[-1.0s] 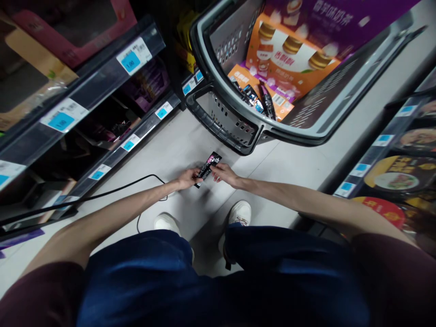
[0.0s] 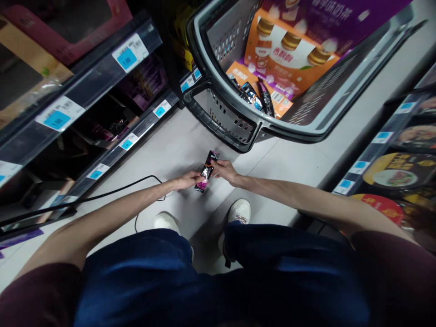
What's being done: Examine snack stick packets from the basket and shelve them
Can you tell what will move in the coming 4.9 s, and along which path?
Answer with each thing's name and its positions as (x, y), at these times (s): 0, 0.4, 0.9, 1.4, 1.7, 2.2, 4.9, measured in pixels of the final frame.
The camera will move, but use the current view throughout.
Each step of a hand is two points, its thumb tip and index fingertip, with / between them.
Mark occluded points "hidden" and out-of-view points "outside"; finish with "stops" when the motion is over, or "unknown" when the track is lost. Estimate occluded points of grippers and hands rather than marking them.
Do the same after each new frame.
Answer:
black and magenta snack stick packet: (206, 172) (206, 171) (206, 172) (208, 166) (206, 169) (185, 154) hidden
left hand: (207, 179)/(208, 182) (208, 180)/(208, 182) (209, 177)/(208, 180) (207, 180)/(203, 172) (206, 176)/(202, 176) (183, 159)/(181, 159) (120, 123)/(120, 118)
right hand: (208, 162)/(210, 168) (210, 161)/(210, 167) (207, 169)/(206, 171) (207, 170)/(207, 173) (207, 173)/(207, 176) (210, 179)/(207, 179) (211, 184)/(210, 185)

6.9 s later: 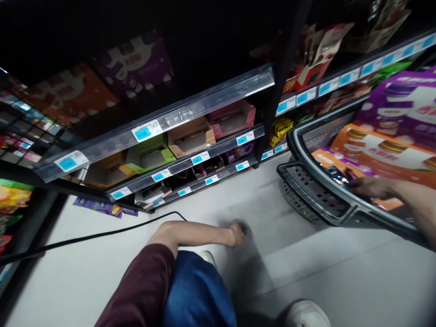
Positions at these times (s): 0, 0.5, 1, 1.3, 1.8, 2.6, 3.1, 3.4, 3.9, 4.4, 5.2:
black and magenta snack stick packet: (360, 188) (317, 221) (270, 256) (283, 247) (277, 230) (276, 236) (278, 232) (277, 232) (280, 231) (278, 227) (279, 223)
left hand: (233, 243)/(236, 247) (234, 236)/(235, 236) (233, 235)/(235, 234) (259, 232)/(268, 229) (271, 216)/(264, 212) (278, 224)/(272, 218) (277, 230)/(273, 222) (278, 251)/(274, 244) (279, 246)/(275, 243) (278, 240)/(274, 236) (277, 230)/(274, 232)

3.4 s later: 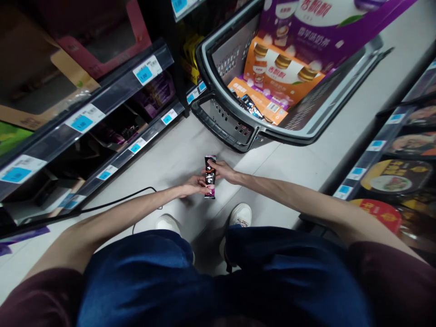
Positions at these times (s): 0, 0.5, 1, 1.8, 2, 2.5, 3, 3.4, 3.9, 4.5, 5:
black and magenta snack stick packet: (210, 177) (211, 175) (210, 172) (210, 168) (210, 170) (210, 169) (210, 169) (211, 170) (210, 169) (209, 167) (209, 172)
left hand: (212, 192)/(210, 186) (212, 187)/(211, 185) (212, 183)/(210, 180) (210, 175)/(209, 177) (209, 176)/(209, 177) (211, 181)/(210, 178) (211, 185)/(209, 179) (210, 186)/(207, 181) (209, 193)/(211, 184) (204, 186)/(208, 180) (209, 189)/(208, 188)
right hand: (207, 161)/(204, 170) (208, 158)/(205, 167) (205, 169)/(206, 168) (206, 166)/(206, 164) (205, 169)/(206, 166) (208, 158)/(207, 165) (213, 151)/(208, 164) (212, 153)/(208, 165) (210, 158)/(208, 162) (207, 178)/(204, 161) (204, 165)/(208, 172)

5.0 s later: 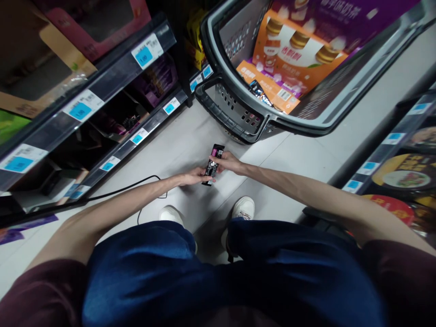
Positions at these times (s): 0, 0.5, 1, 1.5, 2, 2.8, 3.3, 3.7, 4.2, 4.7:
black and magenta snack stick packet: (213, 164) (212, 163) (214, 151) stops
left hand: (212, 182)/(211, 181) (211, 183)/(214, 178) (209, 162)/(206, 159) (212, 164)/(206, 162) (211, 167)/(204, 165) stops
right hand: (208, 157)/(212, 165) (209, 161)/(210, 162) (213, 156)/(217, 157) (213, 162)/(216, 161) stops

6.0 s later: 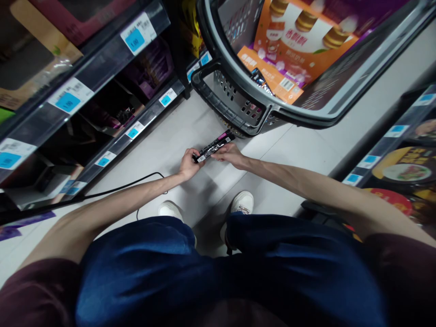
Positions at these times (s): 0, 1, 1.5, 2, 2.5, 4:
black and magenta snack stick packet: (213, 147) (213, 148) (213, 148) (211, 145) (211, 146) (209, 156)
left hand: (204, 162)/(199, 156) (209, 162)/(207, 160) (208, 160)/(206, 158) (207, 158)/(205, 155) (206, 160)/(205, 156) (201, 167)/(202, 166)
right hand: (210, 156)/(214, 154) (209, 155)/(216, 153) (209, 154)/(215, 154) (212, 143)/(214, 145) (212, 144)/(217, 148) (207, 160)/(214, 161)

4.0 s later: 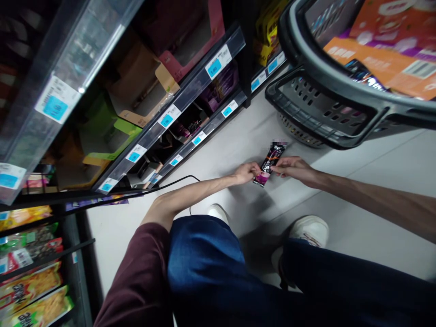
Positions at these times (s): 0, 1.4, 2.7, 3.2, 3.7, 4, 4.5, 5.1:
black and magenta snack stick packet: (269, 163) (268, 154) (188, 127) hidden hidden hidden hidden hidden
left hand: (258, 174)/(259, 173) (250, 163)/(253, 156) (185, 128)/(180, 124) (190, 128)/(184, 126) (195, 130)/(188, 121) (197, 131)/(191, 116) (246, 169)/(252, 164) (243, 193)/(246, 191)
right hand: (268, 168)/(275, 169) (267, 170)/(269, 171) (274, 177)/(275, 176) (273, 176)/(273, 176) (265, 184)/(262, 184) (260, 215)/(256, 211) (373, 23)/(383, 20) (338, 79)/(353, 70)

